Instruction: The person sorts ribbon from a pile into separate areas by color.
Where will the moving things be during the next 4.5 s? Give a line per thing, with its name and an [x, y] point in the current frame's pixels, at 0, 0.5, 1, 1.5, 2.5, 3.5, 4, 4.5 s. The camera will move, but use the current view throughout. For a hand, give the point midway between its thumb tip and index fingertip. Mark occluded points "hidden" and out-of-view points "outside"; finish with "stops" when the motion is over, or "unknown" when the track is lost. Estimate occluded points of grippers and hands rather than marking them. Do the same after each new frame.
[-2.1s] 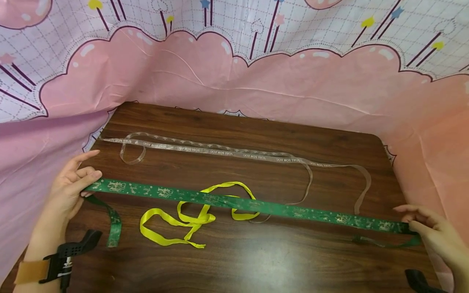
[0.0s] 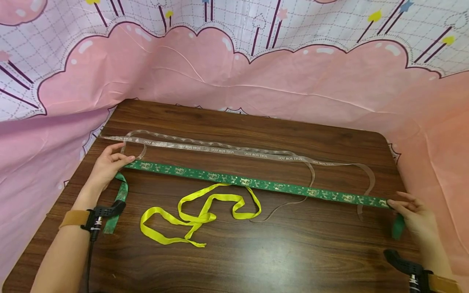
yellow ribbon: [205, 212] [205, 212] [205, 212] [205, 212] [205, 212] [215, 202] [222, 231] [228, 241]
left hand: [134, 150] [138, 152] [137, 154] [141, 154] [214, 209] [240, 232] [231, 243] [221, 238]
right hand: [391, 195] [385, 194] [389, 193] [372, 187] [256, 212] [243, 234] [245, 242] [264, 242]

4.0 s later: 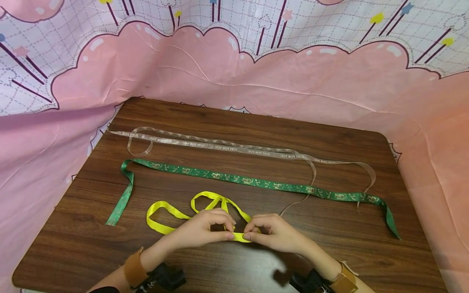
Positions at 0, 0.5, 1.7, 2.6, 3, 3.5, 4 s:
yellow ribbon: [227, 224] [233, 233] [249, 215] [257, 214] [255, 218] [252, 228] [255, 223]
left hand: [236, 236] [226, 231] [194, 197] [124, 176] [109, 176] [107, 175] [102, 174]
right hand: [249, 236] [267, 236] [329, 215] [381, 222] [382, 226] [368, 234] [381, 241]

